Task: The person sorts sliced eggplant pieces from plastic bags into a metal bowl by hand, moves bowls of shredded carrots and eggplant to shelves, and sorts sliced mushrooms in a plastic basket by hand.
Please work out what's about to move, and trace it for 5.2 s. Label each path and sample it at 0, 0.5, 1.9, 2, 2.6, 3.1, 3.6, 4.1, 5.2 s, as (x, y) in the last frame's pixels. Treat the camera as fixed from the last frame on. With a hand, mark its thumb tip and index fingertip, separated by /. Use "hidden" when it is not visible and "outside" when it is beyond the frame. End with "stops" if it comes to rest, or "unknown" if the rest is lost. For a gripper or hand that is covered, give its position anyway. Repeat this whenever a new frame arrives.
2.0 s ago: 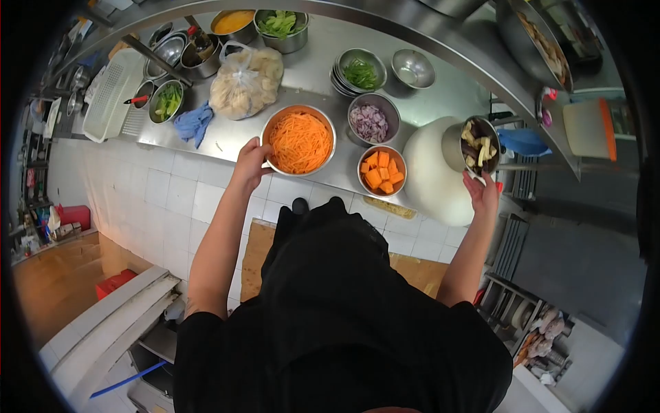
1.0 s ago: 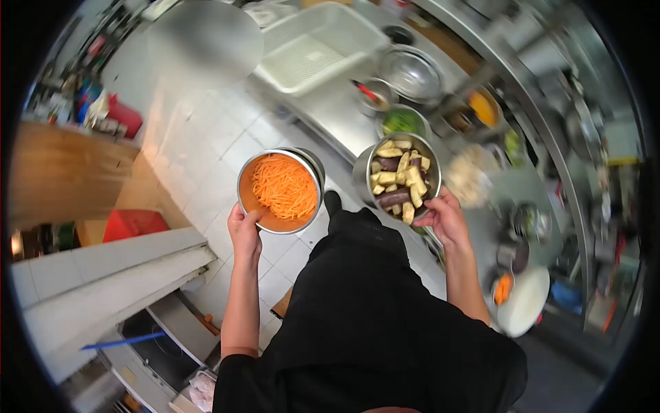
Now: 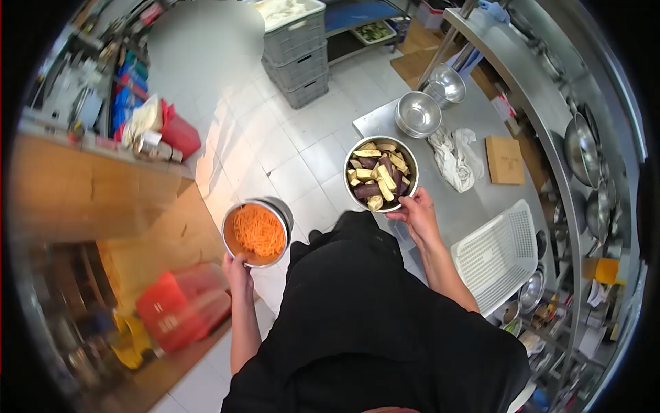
steel pot of shredded carrots: (255, 233) (255, 79) outside outside (359, 7) (388, 102) (451, 151) (469, 132) (402, 13)
steel pot of eggplant pieces: (381, 173) (361, 78) outside outside stops
deep steel mushroom pot: (280, 215) (287, 86) (362, 1) (364, 2) hidden hidden (422, 151) (434, 139) (434, 139)
left hand: (245, 257)/(239, 249) (241, 101)/(239, 95) outside outside (347, 15)/(355, 16) (384, 93)/(383, 90) (446, 135)/(442, 129) (452, 111)/(452, 113) (388, 12)/(389, 11)
right hand: (402, 197)/(406, 196) (372, 81)/(374, 82) outside outside (367, 18)/(372, 22) (386, 129)/(384, 133) (456, 182)/(448, 184) (461, 175)/(457, 144) (433, 53)/(454, 62)

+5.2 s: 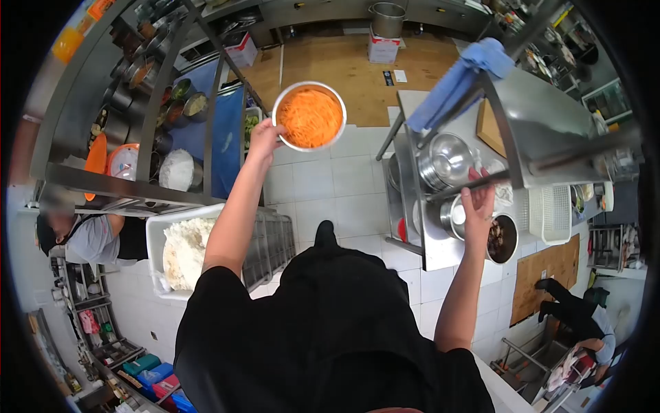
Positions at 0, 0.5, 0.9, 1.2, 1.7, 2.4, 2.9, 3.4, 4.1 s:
steel pot of shredded carrots: (309, 117) (197, 58) (199, 58) (203, 61) (203, 61) (203, 61) (203, 61) (203, 61) hidden
deep steel mushroom pot: (499, 239) (499, 239) (499, 239) (499, 239) (499, 239) (499, 239) (521, 229) (519, 222) (519, 222)
shallow steel bowl: (449, 159) (449, 159) (449, 159) (449, 159) (449, 159) (449, 159) (457, 160) (462, 156) (478, 217)
left hand: (284, 130)/(285, 127) (195, 72)/(193, 73) (198, 66)/(198, 70) (222, 68)/(227, 67) (359, 196)/(363, 196) (454, 253)/(456, 246) (463, 179)/(456, 174) (461, 155)/(453, 147) (451, 208)/(450, 200)
right hand: (465, 190)/(482, 171) (473, 183)/(482, 181) (483, 183)/(488, 188) (476, 185)/(486, 187) (478, 262)/(476, 258) (493, 256)/(494, 260) (518, 245)/(516, 249) (519, 251)/(510, 252) (523, 239)/(510, 240)

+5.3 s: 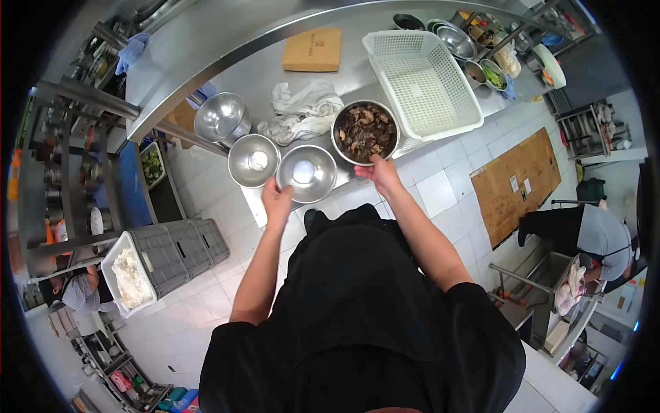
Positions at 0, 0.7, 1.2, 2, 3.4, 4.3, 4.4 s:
deep steel mushroom pot: (365, 132) (343, 120) (341, 118) (325, 99) (346, 103) (363, 145) (353, 147)
shallow steel bowl: (306, 173) (316, 164) (316, 164) (316, 164) (316, 164) (155, 233) (109, 245)
left hand: (287, 187)/(283, 181) (340, 121)/(326, 98) (340, 132)/(345, 127) (329, 127)/(328, 119) (312, 173)/(306, 164) (194, 222)/(200, 218) (146, 228)/(152, 223)
right hand: (371, 156)/(364, 154) (360, 140)/(362, 119) (361, 140)/(378, 114) (351, 125)/(366, 91) (358, 127)/(380, 107) (369, 169)/(363, 171) (360, 171)/(354, 174)

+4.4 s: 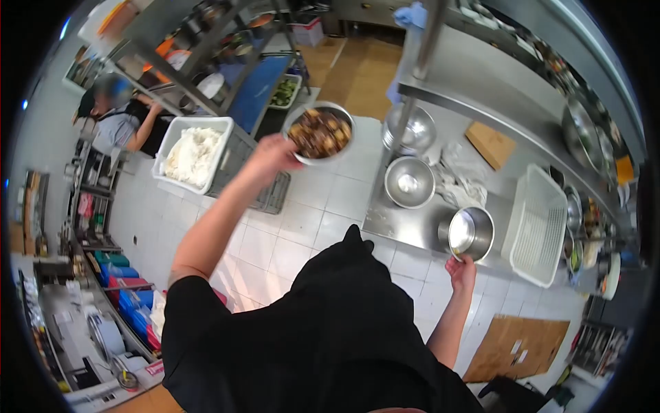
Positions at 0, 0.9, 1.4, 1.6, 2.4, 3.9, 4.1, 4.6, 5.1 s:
deep steel mushroom pot: (470, 233) (426, 242) (432, 263) (439, 270) (488, 325) (585, 286) (588, 275) (595, 274) (595, 274)
shallow steel bowl: (319, 132) (193, 31) (198, 30) (197, 33) hidden hidden hidden hidden hidden
left hand: (295, 143)/(301, 144) (195, 38)/(194, 38) (201, 37)/(202, 35) (208, 33)/(207, 33) (450, 246)/(446, 243) (612, 278)/(613, 275) (609, 278)/(609, 275) unknown
right hand: (463, 254)/(456, 252) (412, 262)/(406, 258) (416, 281)/(411, 277) (424, 286)/(421, 282) (475, 336)/(471, 330) (581, 294)/(578, 292) (585, 283)/(581, 280) unknown

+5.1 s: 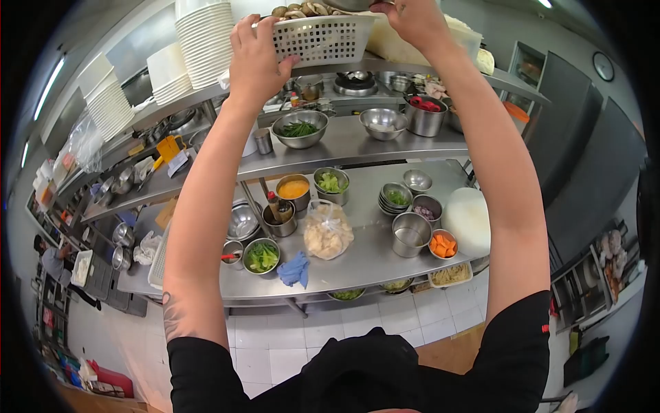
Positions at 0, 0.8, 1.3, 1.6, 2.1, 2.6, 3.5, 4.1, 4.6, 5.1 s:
small steel bowl: (351, 3) (402, 259) (421, 234) (416, 219) (445, 198) (419, 180) stops
white plastic basket of sliced mushrooms: (315, 37) hidden hidden hidden hidden (237, 39) (322, 49) (298, 67) (358, 95) (399, 252)
left hand: (294, 51)/(277, 18) (388, 252)/(385, 245) (432, 233)/(437, 220) (428, 229)/(429, 217) (414, 234)/(415, 231) (380, 246)/(381, 238) (295, 62)/(292, 12) (244, 71)/(231, 52) (257, 68)/(252, 52) (327, 228)/(323, 200)
right hand: (378, 7)/outside (437, 275)/(434, 261) (432, 242)/(428, 236) (429, 227)/(434, 207) (451, 205)/(451, 202) (424, 185)/(418, 187) (389, 24)/(371, 48) (366, 4)/(338, 22) (443, 45)/(387, 50) (513, 266)/(488, 249)

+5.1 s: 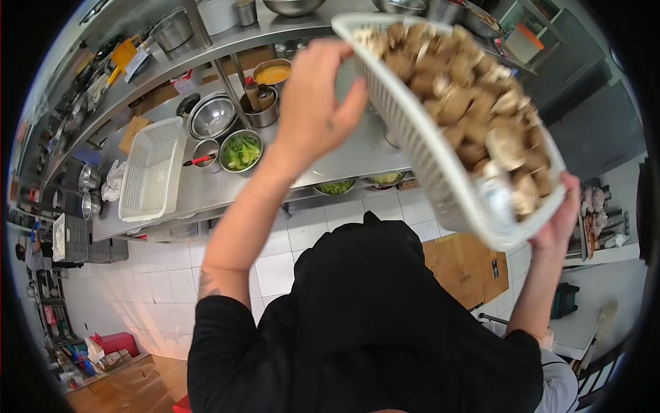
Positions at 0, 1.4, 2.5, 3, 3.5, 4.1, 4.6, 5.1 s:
white plastic basket of sliced mushrooms: (454, 124) (358, 157) (369, 138) stops
handful of sliced mushrooms: hidden hidden hidden (368, 114) (377, 105) (393, 85) (414, 105) (415, 106)
left hand: (357, 85)/(354, 48) (327, 154)/(316, 144) (351, 120)/(343, 107) (358, 113)/(354, 104) (352, 106)/(352, 104) (356, 108)/(355, 106) (355, 109)/(353, 107) (367, 133)/(347, 99)
right hand: (563, 170)/(534, 145) (405, 178)/(393, 175) (364, 132)/(361, 105) (360, 128)/(358, 113) (367, 115)/(370, 105) (379, 87)/(382, 85) (406, 104)/(409, 102) (365, 112)/(367, 95)

